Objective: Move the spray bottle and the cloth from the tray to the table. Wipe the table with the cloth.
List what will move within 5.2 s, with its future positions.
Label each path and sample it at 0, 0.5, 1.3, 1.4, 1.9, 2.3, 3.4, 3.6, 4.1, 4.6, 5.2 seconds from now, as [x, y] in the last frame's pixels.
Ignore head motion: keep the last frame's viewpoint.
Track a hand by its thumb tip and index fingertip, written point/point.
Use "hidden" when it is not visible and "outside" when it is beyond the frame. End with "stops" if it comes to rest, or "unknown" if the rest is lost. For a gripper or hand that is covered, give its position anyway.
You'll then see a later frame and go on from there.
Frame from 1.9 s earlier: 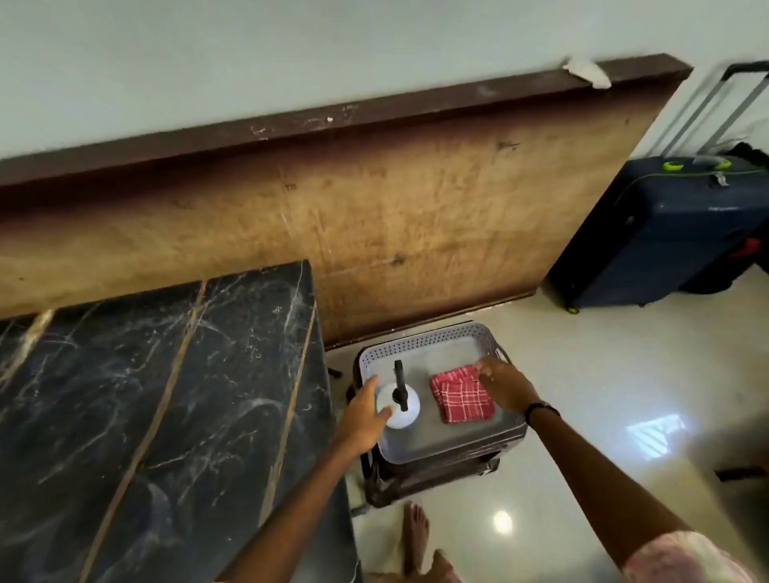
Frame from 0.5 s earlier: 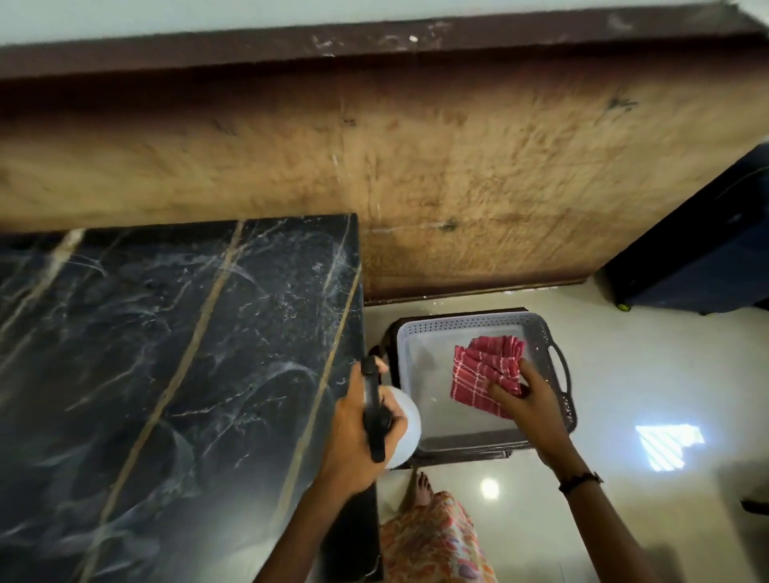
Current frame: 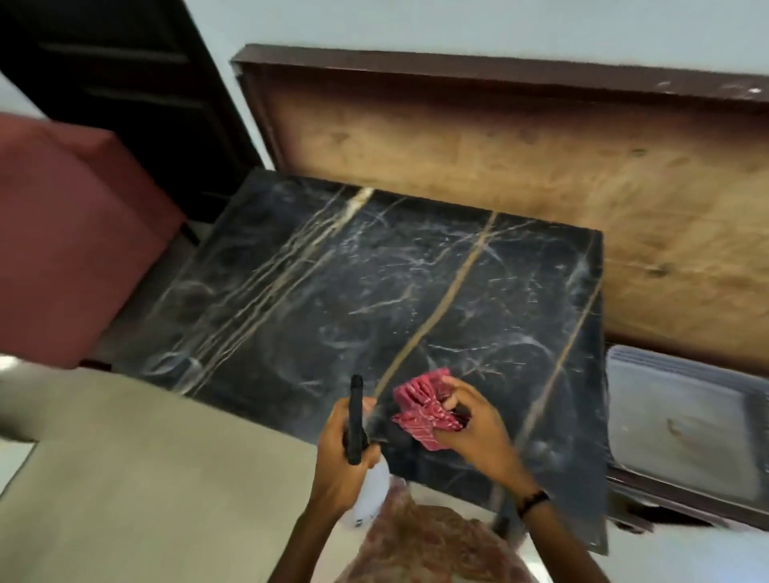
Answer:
white spray bottle with black nozzle: [367, 478] [252, 520] [281, 463] [283, 465] [285, 462] [272, 464] [234, 407] [224, 408] [169, 436] [67, 429] [35, 414]
red checked cloth: [425, 408] [312, 347] [330, 353] [330, 353] [330, 353] [330, 353] [330, 353] [330, 353] [311, 350] [179, 276] [154, 347]
left hand: [376, 446]/[374, 406] [279, 460]/[276, 427] [327, 400]/[323, 397] [327, 401]/[323, 398] [335, 402]/[332, 401] [329, 404]/[322, 400] [308, 378]/[306, 376] [303, 375]/[300, 377] [217, 382]/[220, 377] [103, 371]/[98, 373] [82, 359]/[85, 358]
right hand: [427, 434]/[446, 420] [318, 358]/[331, 336] [405, 407]/[399, 394] [405, 409]/[400, 397] [402, 409]/[397, 398] [401, 414]/[396, 405] [346, 369]/[362, 357] [343, 365]/[362, 351] [309, 344]/[310, 338] [159, 307]/[160, 288] [146, 327]/[156, 311]

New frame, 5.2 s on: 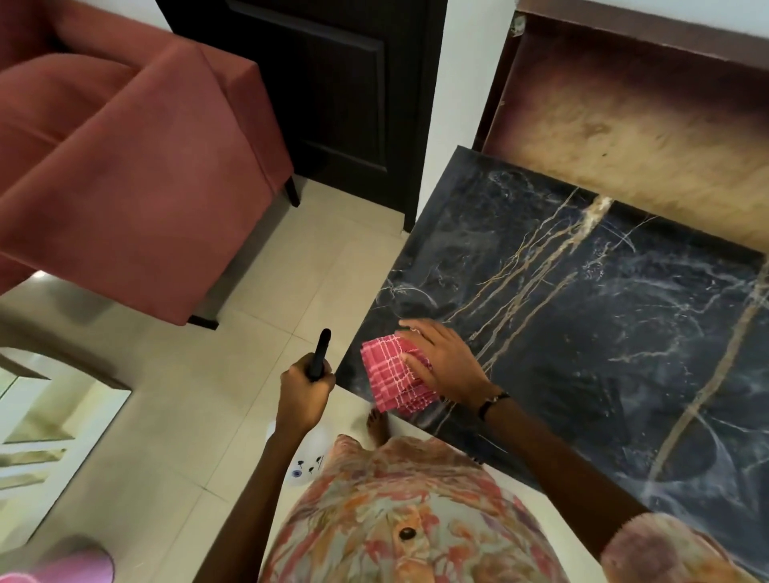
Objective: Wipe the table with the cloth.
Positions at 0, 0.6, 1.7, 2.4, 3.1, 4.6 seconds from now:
white spray bottle with black nozzle: [303, 450] [296, 452] [299, 416] [310, 393] [335, 361] [385, 302]
red checked cloth: [395, 371] [394, 340] [428, 334] [425, 303] [415, 278] [447, 264]
left hand: [326, 379]/[329, 377] [319, 387]/[323, 383] [328, 354]/[330, 354] [345, 337]/[348, 334] [365, 309]/[366, 307] [414, 256]/[414, 256]
right hand: [403, 353]/[399, 328] [378, 361]/[381, 338] [418, 353]/[417, 323] [411, 320]/[413, 295] [401, 295]/[404, 274] [442, 280]/[436, 257]

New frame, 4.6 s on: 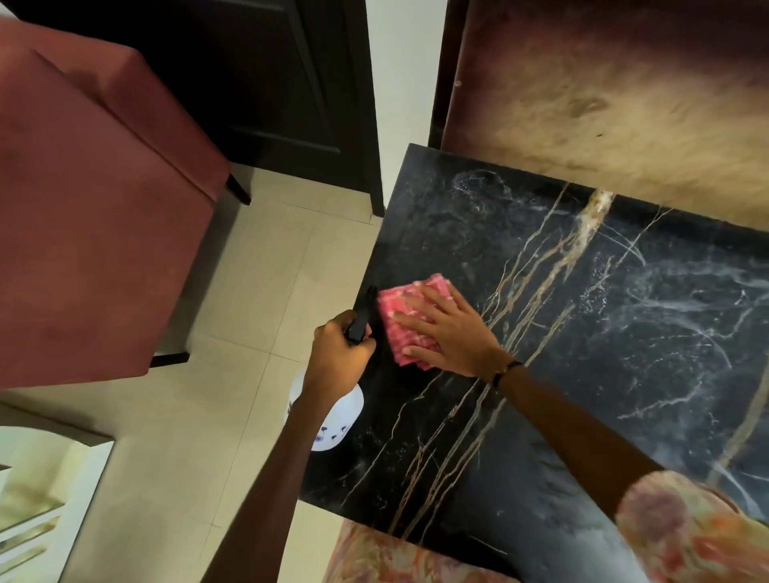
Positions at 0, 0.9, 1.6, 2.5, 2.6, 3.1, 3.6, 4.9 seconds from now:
white spray bottle with black nozzle: [333, 411] [352, 360] [351, 354] [413, 365] [423, 368] [450, 377] [463, 388] [470, 443]
red checked cloth: [412, 316] [442, 194] [430, 163] [504, 220] [538, 212] [575, 225] [580, 239] [599, 289]
left hand: [363, 336]/[364, 335] [383, 286]/[385, 283] [384, 285]/[386, 281] [445, 297]/[449, 292] [455, 298]/[459, 295] [484, 307]/[488, 301] [498, 316]/[501, 310] [506, 362]/[509, 358]
right hand: [406, 347]/[397, 311] [425, 209]/[432, 180] [409, 177]/[420, 147] [488, 240]/[488, 206] [523, 227]/[523, 195] [560, 242]/[557, 211] [567, 257]/[561, 226] [581, 301]/[580, 267]

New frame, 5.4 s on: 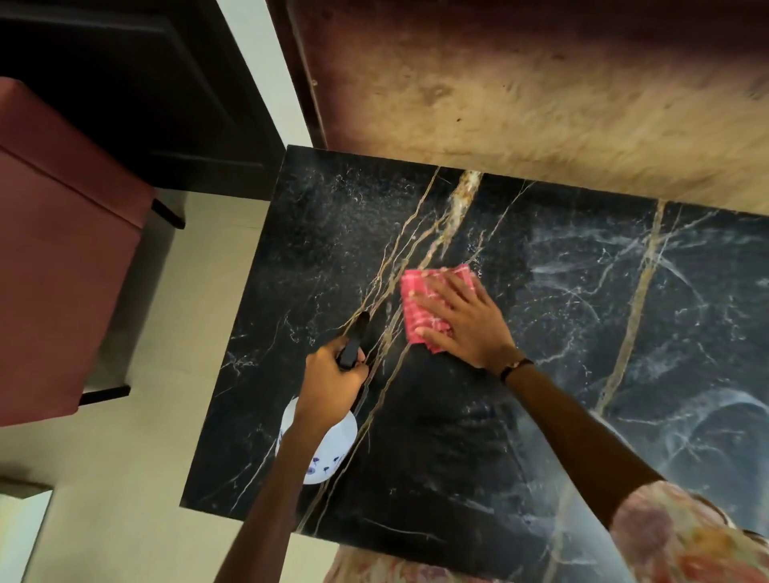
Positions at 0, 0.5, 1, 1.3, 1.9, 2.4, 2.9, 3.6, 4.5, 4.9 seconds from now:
white spray bottle with black nozzle: [327, 441] [301, 491] [287, 533] [285, 547] outside outside outside outside outside outside
red checked cloth: [433, 304] [392, 347] [380, 343] [443, 368] [432, 414] [403, 491] [332, 516] [433, 532] [525, 535] [562, 438]
left hand: [361, 357]/[365, 356] [336, 398]/[340, 400] [321, 435]/[325, 438] [323, 442]/[324, 444] [305, 483]/[307, 493] [285, 528]/[287, 536] [269, 564]/[268, 571] [328, 568]/[329, 572] [476, 546]/[483, 539] [503, 520]/[509, 510]
right hand: [420, 329]/[415, 291] [380, 379]/[377, 337] [361, 372]/[364, 332] [427, 391]/[428, 347] [419, 441]/[417, 392] [395, 531]/[384, 478] [327, 566]/[317, 509] [429, 579]/[418, 521] outside/[507, 530] [543, 463]/[537, 415]

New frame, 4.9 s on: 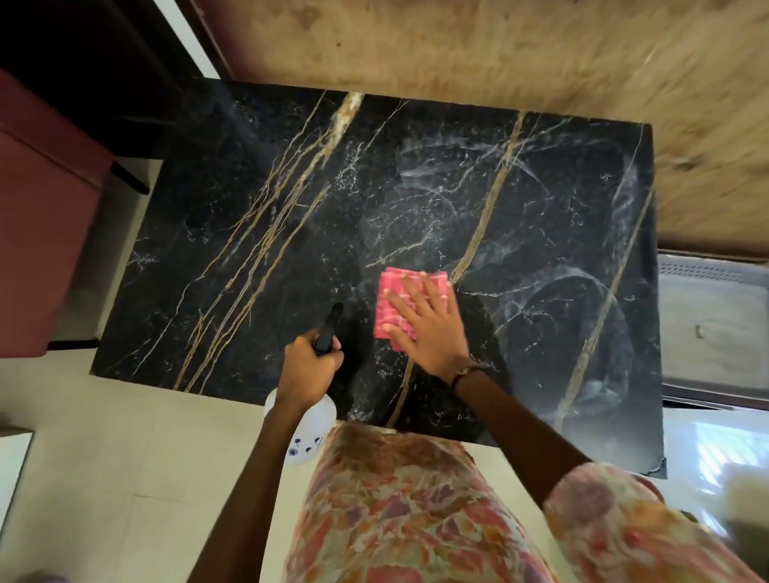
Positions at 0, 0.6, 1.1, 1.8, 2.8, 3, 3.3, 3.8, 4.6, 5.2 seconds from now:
white spray bottle with black nozzle: [308, 424] [303, 349] [306, 284] [315, 218] [341, 206] [375, 212] [410, 226] [444, 238] [437, 308] [454, 360]
red checked cloth: [408, 305] [373, 263] [396, 197] [407, 174] [454, 111] [479, 166] [521, 116] [571, 137] [494, 234] [510, 296]
left hand: [337, 357]/[341, 349] [341, 287]/[343, 287] [345, 232]/[349, 230] [349, 167]/[352, 169] [376, 157]/[382, 154] [407, 165]/[415, 158] [441, 175]/[449, 168] [474, 186]/[481, 179] [466, 245]/[465, 249] [480, 297]/[484, 293]
right hand: [388, 324]/[391, 290] [355, 285]/[358, 254] [374, 207]/[385, 186] [398, 193]/[398, 166] [436, 119]/[449, 98] [467, 181]/[467, 156] [501, 124]/[511, 103] [554, 144]/[564, 122] [484, 253]/[477, 228] [501, 322]/[493, 286]

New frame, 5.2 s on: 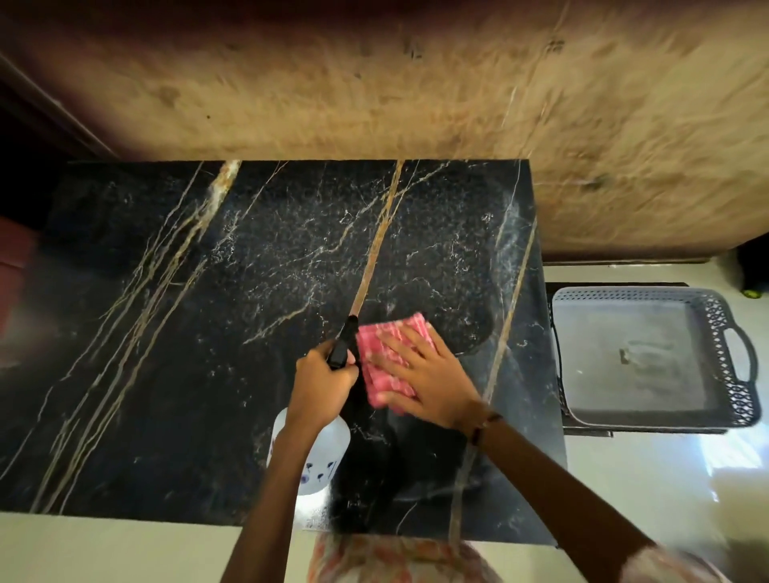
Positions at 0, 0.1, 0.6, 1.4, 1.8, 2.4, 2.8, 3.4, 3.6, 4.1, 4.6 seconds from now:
white spray bottle with black nozzle: [317, 448] [317, 460] [295, 519] outside outside [382, 570] [423, 482] [443, 367] [444, 343] [433, 306] [400, 293]
red checked cloth: [393, 358] [438, 368] [409, 454] [476, 451] [545, 516] [537, 401] [519, 381] [528, 273] [495, 213] [491, 173] [492, 165]
left hand: [347, 370]/[352, 364] [347, 377]/[352, 372] [336, 440]/[342, 434] [337, 522]/[342, 525] [371, 538]/[377, 535] [428, 466]/[436, 467] [456, 398]/[462, 391] [474, 300]/[476, 296] [473, 278]/[475, 275] [460, 244]/[463, 241] [426, 232]/[432, 227]
right hand: [383, 390]/[376, 349] [426, 401]/[420, 357] [398, 496]/[390, 446] [448, 475]/[463, 426] [525, 543]/[531, 485] [520, 424]/[526, 378] [510, 410]/[501, 366] [517, 290]/[515, 258] [478, 228]/[479, 203] [474, 183]/[478, 158] [479, 164]/[489, 150]

